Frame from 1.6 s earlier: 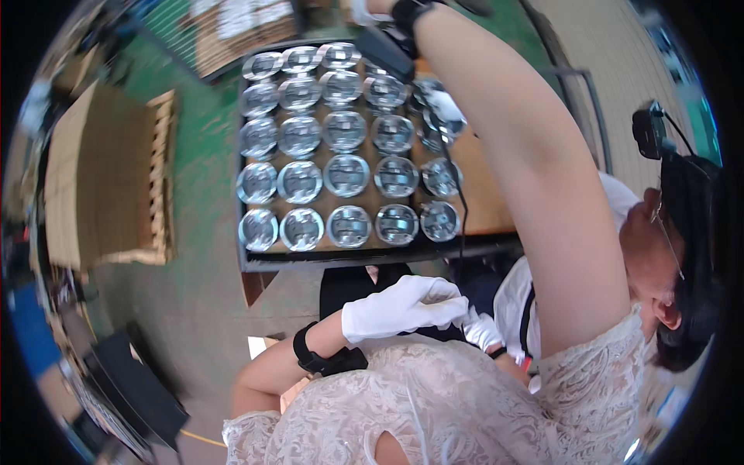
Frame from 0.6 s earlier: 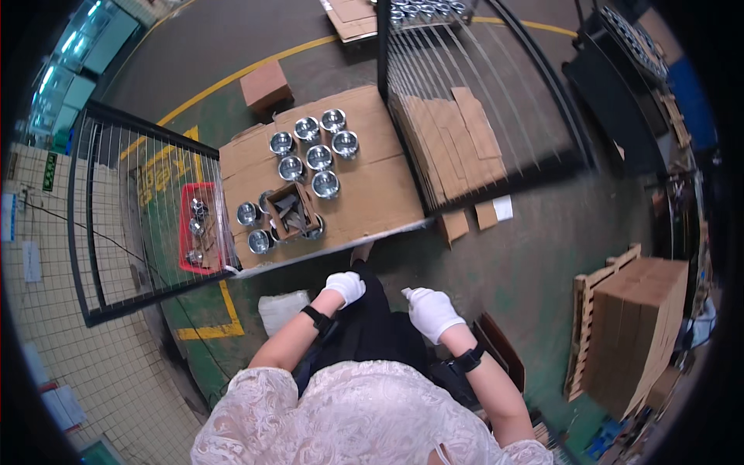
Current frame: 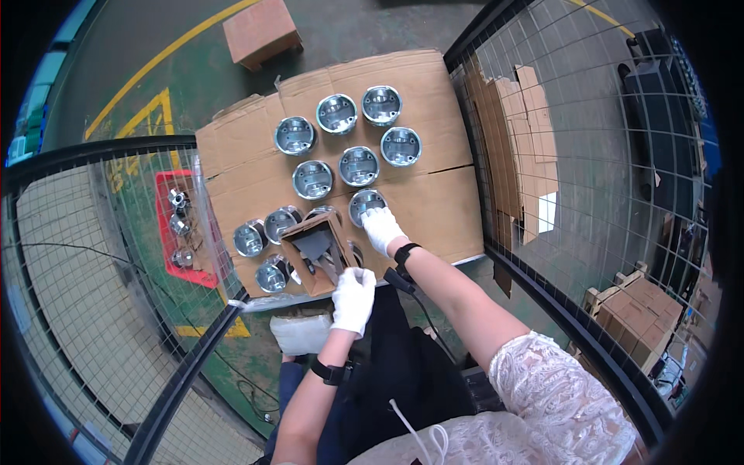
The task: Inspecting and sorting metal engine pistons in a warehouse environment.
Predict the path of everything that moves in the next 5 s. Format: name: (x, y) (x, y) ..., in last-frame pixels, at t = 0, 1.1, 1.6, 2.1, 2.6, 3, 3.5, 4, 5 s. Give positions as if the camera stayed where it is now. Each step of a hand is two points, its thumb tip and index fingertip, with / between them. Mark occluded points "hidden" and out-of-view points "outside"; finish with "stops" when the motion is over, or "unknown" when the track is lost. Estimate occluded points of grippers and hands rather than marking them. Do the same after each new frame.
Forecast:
shiny metal piston: (367, 207) (488, 422) outside (380, 464) (379, 458) (378, 459) outside stops
shiny metal piston: (359, 166) (421, 251) (492, 365) outside outside outside outside stops
left hand: (369, 271)/(361, 275) (430, 248)/(426, 242) (495, 365)/(507, 347) outside outside (381, 461)/(380, 459) outside/(417, 460) (429, 376)/(423, 369) (388, 311)/(382, 307)
right hand: (371, 226)/(367, 221) (497, 412)/(485, 407) outside (389, 458)/(384, 456) (390, 451)/(388, 448) (389, 450)/(389, 448) (395, 461)/(394, 458) (494, 418)/(494, 413) (412, 170)/(407, 159)

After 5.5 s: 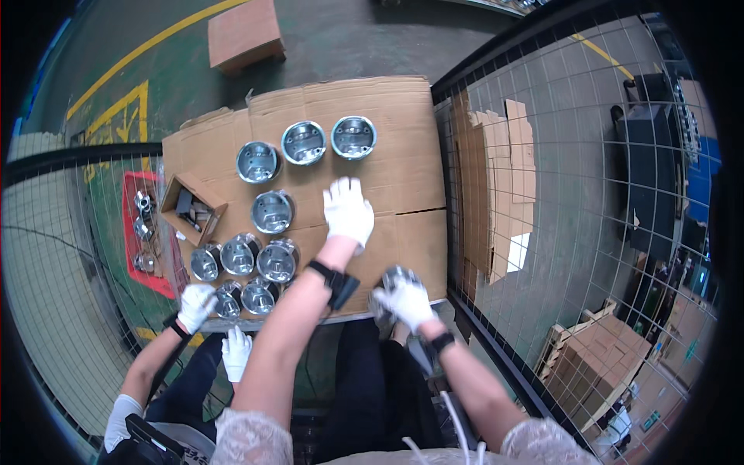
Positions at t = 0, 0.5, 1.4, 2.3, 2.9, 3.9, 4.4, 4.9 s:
shiny metal piston: (396, 292) (445, 413) outside outside stops
shiny metal piston: (353, 137) (375, 201) hidden outside outside outside stops
left hand: (365, 202)/(355, 181) (390, 209)/(385, 201) (445, 358)/(451, 339) outside outside outside (371, 420)/(369, 411) (331, 404)/(326, 400)
right hand: (379, 291)/(389, 285) (421, 416)/(431, 408) outside outside outside outside outside (456, 447)/(459, 438)

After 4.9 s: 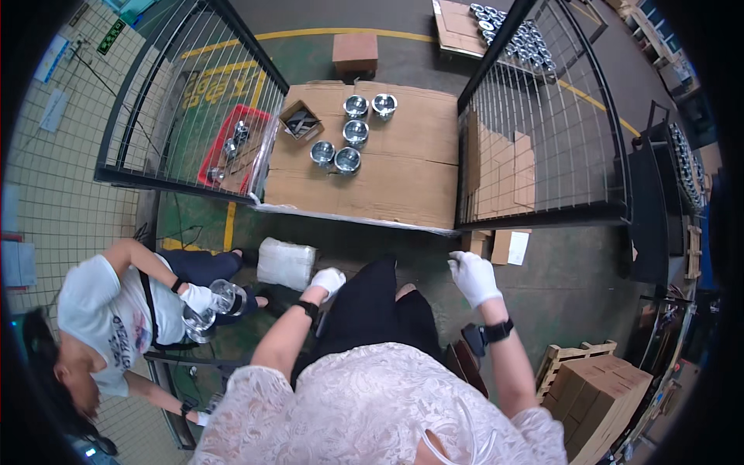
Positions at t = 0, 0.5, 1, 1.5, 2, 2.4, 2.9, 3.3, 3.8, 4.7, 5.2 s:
shiny metal piston: (348, 160) (348, 160) (350, 167) (398, 217) (413, 310) (392, 393) (345, 442) outside outside outside outside
shiny metal piston: (322, 153) (322, 153) (322, 153) (315, 156) (336, 196) (384, 254) (452, 336) (498, 391) outside outside outside
left hand: (346, 277)/(340, 283) (322, 297)/(321, 304) (309, 199)/(306, 200) (321, 170)/(318, 166) (356, 199)/(344, 200) (443, 241)/(438, 223) (485, 311)/(492, 293) (508, 397)/(506, 400) outside outside outside
right hand: (455, 262)/(456, 257) (355, 188)/(356, 186) (340, 183)/(346, 182) (379, 225)/(392, 228) (399, 291)/(399, 303) (404, 375)/(397, 375) (362, 440)/(354, 428) outside outside outside (289, 442)/(289, 437)

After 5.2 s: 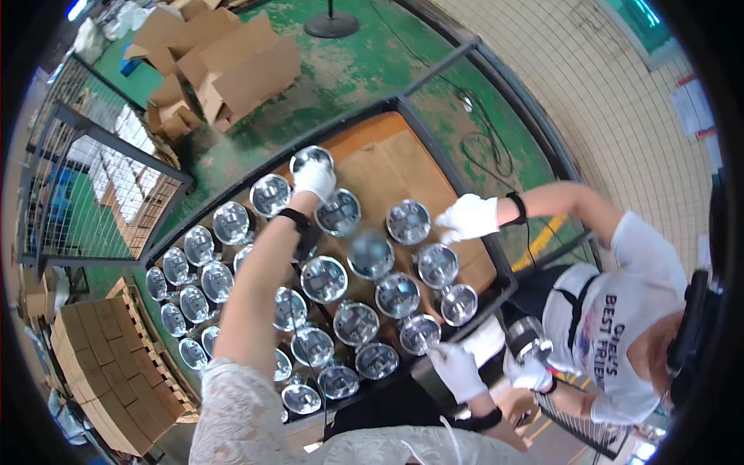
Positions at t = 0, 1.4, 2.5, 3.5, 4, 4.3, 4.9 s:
shiny metal piston: (498, 442) (498, 442) (494, 445) outside outside outside (415, 452)
shiny metal piston: (490, 439) (490, 439) (490, 439) (450, 450) (445, 457) outside outside
left hand: (327, 172)/(319, 169) outside (496, 394)/(491, 386) (476, 454)/(473, 453) (475, 445)/(478, 442) (476, 452)/(479, 445) outside
right hand: (429, 351)/(428, 348) outside (488, 439)/(491, 438) (443, 455)/(437, 456) (434, 461)/(431, 458) outside/(431, 462) (418, 459)/(417, 454)

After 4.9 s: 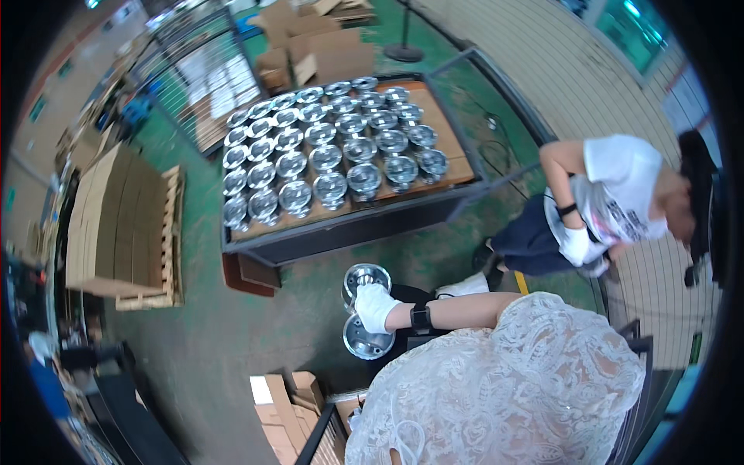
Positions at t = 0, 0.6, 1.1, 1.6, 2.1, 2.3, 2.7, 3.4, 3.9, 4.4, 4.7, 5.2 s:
shiny metal piston: (366, 285) (478, 162) (456, 128) (447, 142) (449, 137) (449, 137) (449, 137) hidden hidden hidden hidden hidden
shiny metal piston: (369, 335) (465, 207) (464, 163) (454, 178) (458, 167) (458, 167) (458, 167) hidden hidden hidden hidden hidden
shiny metal piston: hidden hidden (340, 284) (385, 109) (434, 93) (433, 105) (436, 106) hidden hidden hidden hidden hidden
left hand: (368, 428)/(375, 430) (333, 334)/(335, 344) (323, 269)/(323, 287) (379, 113)/(374, 121) (442, 104)/(437, 107) (440, 118)/(436, 120) (443, 122)/(443, 122) (421, 365)/(423, 367) (384, 365)/(385, 364) (462, 329)/(466, 327) (444, 327)/(447, 328) (427, 425)/(428, 424)
right hand: (366, 314)/(367, 308) (471, 191)/(474, 187) (459, 147)/(457, 144) (448, 160)/(446, 158) (476, 180)/(475, 180) (479, 189)/(478, 187) (474, 171)/(470, 170) (393, 212)/(389, 215) (363, 257)/(361, 261) (337, 265)/(340, 266) (338, 268)/(340, 270) (340, 260)/(339, 260)

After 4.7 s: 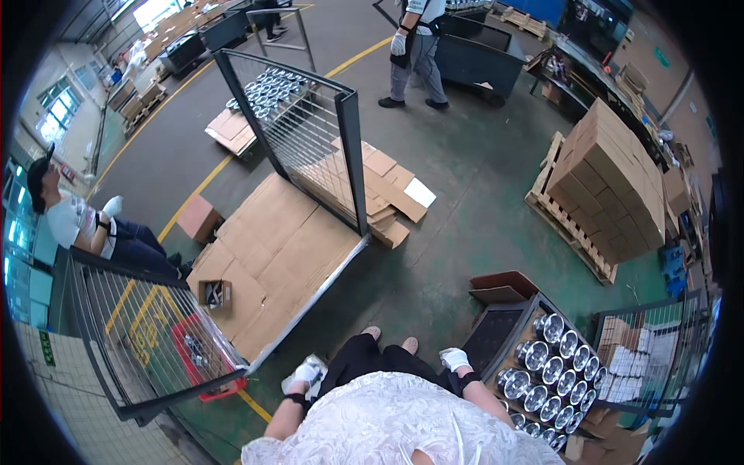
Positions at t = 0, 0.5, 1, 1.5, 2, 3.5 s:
left hand: (324, 364)/(320, 363) (284, 269)/(284, 270) (330, 359)/(332, 361) (342, 330)/(341, 330) (309, 317)/(306, 310) (362, 284)/(358, 282)

